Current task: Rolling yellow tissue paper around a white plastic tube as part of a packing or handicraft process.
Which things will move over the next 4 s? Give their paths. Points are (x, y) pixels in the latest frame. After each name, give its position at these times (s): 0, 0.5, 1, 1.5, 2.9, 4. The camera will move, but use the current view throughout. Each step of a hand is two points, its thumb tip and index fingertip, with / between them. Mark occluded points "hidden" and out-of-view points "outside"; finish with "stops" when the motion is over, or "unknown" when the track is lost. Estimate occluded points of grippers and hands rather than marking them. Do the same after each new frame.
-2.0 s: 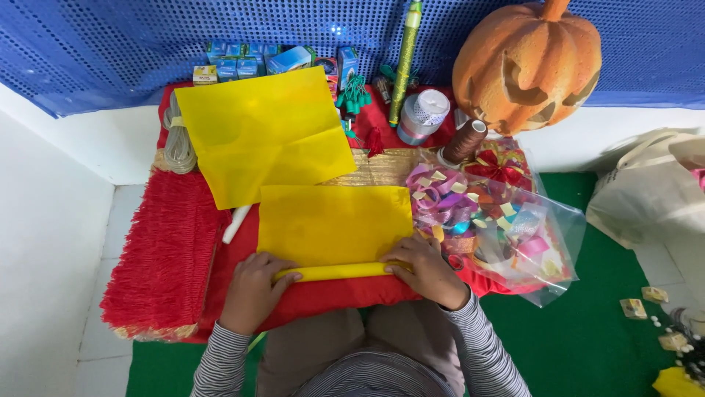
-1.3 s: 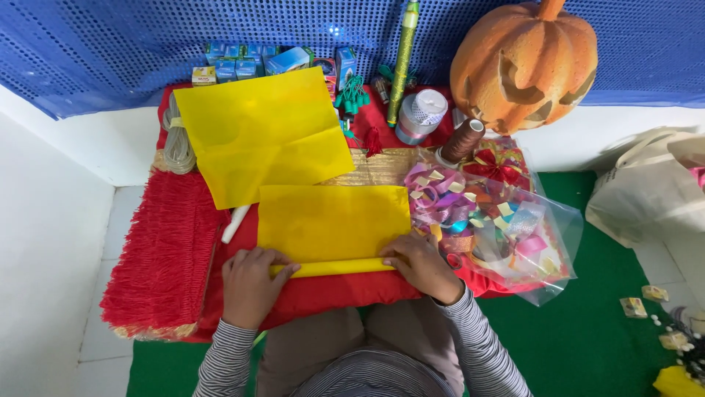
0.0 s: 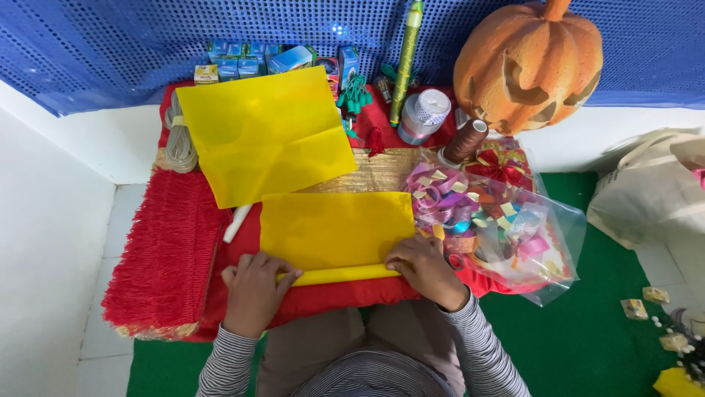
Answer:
left hand: (298, 274)/(288, 270) (295, 267)/(285, 265) (298, 258)/(304, 257) (308, 254)/(308, 250) (349, 285)/(346, 252) (343, 278)/(345, 249)
right hand: (391, 265)/(386, 265) (388, 260)/(382, 254) (392, 261)/(377, 253) (369, 273)/(379, 262) (453, 241)/(453, 224) (400, 256)/(402, 241)

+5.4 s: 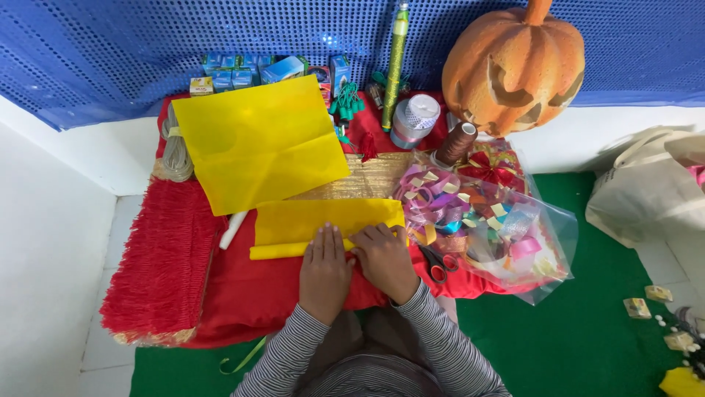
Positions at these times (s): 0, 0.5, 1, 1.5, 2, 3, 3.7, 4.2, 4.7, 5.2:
yellow tissue paper roll: (328, 236) (329, 233) (330, 247) (339, 267) (339, 263) (340, 258) (340, 250) (340, 242) (341, 238) (340, 232)
left hand: (354, 259)/(338, 230) (338, 254)/(338, 227) (334, 264)/(341, 242) (340, 290)/(344, 270) (344, 281)/(342, 265) (346, 262)/(344, 234) (360, 290)/(347, 237) (360, 283)/(346, 220) (358, 266)/(345, 211) (347, 239)/(348, 200)
right hand: (354, 249)/(353, 244) (353, 256)/(353, 243) (357, 264)/(357, 255) (367, 279)/(360, 268) (417, 268)/(419, 237) (366, 268)/(361, 255) (367, 256)/(368, 237) (366, 244)/(354, 223) (369, 236)/(350, 215) (362, 232)/(357, 226)

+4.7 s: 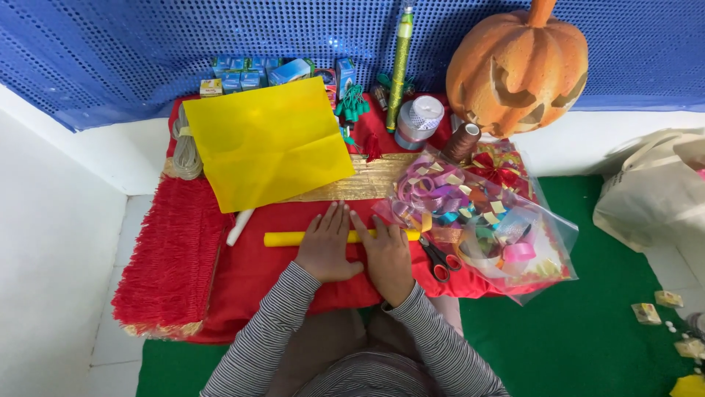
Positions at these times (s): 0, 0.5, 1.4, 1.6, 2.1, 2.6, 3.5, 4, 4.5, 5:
yellow tissue paper roll: (344, 237) (343, 232) (345, 231) (344, 231) (332, 248) (348, 263) (374, 279) (381, 273) (386, 271) (395, 272)
left hand: (360, 265)/(348, 211) (350, 238)/(351, 200) (357, 238)/(350, 226) (353, 237)/(343, 226) (337, 256)/(317, 250) (336, 286)/(331, 286) (379, 278)/(378, 288) (385, 282)/(382, 290) (367, 321)/(353, 316) (373, 325)/(364, 317)
right hand: (371, 235)/(353, 215) (365, 231)/(360, 226) (363, 235)/(361, 221) (362, 235)/(362, 221) (359, 245)/(364, 225) (383, 228)/(380, 211) (382, 230)/(378, 241) (397, 219)/(392, 230) (412, 211)/(406, 225) (415, 208)/(408, 216)

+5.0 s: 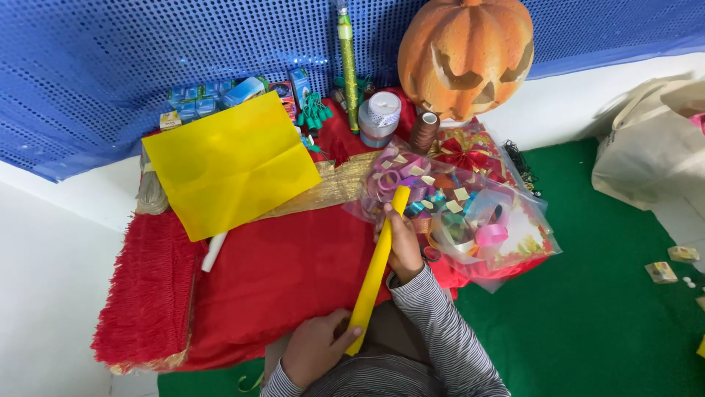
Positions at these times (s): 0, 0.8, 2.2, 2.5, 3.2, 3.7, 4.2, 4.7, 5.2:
yellow tissue paper roll: (376, 271) (370, 274) stops
left hand: (359, 328)/(352, 320) (382, 264)/(377, 268) (370, 269)/(373, 275) (371, 269)/(374, 277) (371, 274)/(371, 259) (363, 268)/(371, 253) (370, 273)/(364, 242) (370, 275)/(370, 248) (367, 274)/(369, 247)
right hand: (386, 205)/(382, 213) (383, 206)/(372, 226) (368, 227)/(367, 244) (368, 226)/(371, 249) (372, 221)/(372, 248) (369, 220)/(369, 242) (369, 220)/(369, 239) (366, 218)/(372, 241) (366, 217)/(375, 239)

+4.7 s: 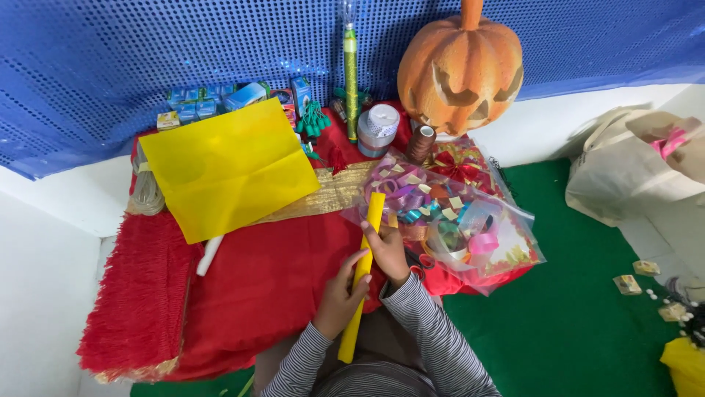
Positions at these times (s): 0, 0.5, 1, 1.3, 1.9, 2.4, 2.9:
left hand: (368, 277)/(367, 251) (365, 276)/(366, 250) (358, 272)/(357, 243) stops
right hand: (363, 222)/(368, 244) (363, 221)/(371, 243) (383, 212)/(378, 240) (368, 229)/(377, 240) (369, 241)/(382, 244) (368, 243)/(368, 247) (370, 247)/(360, 243)

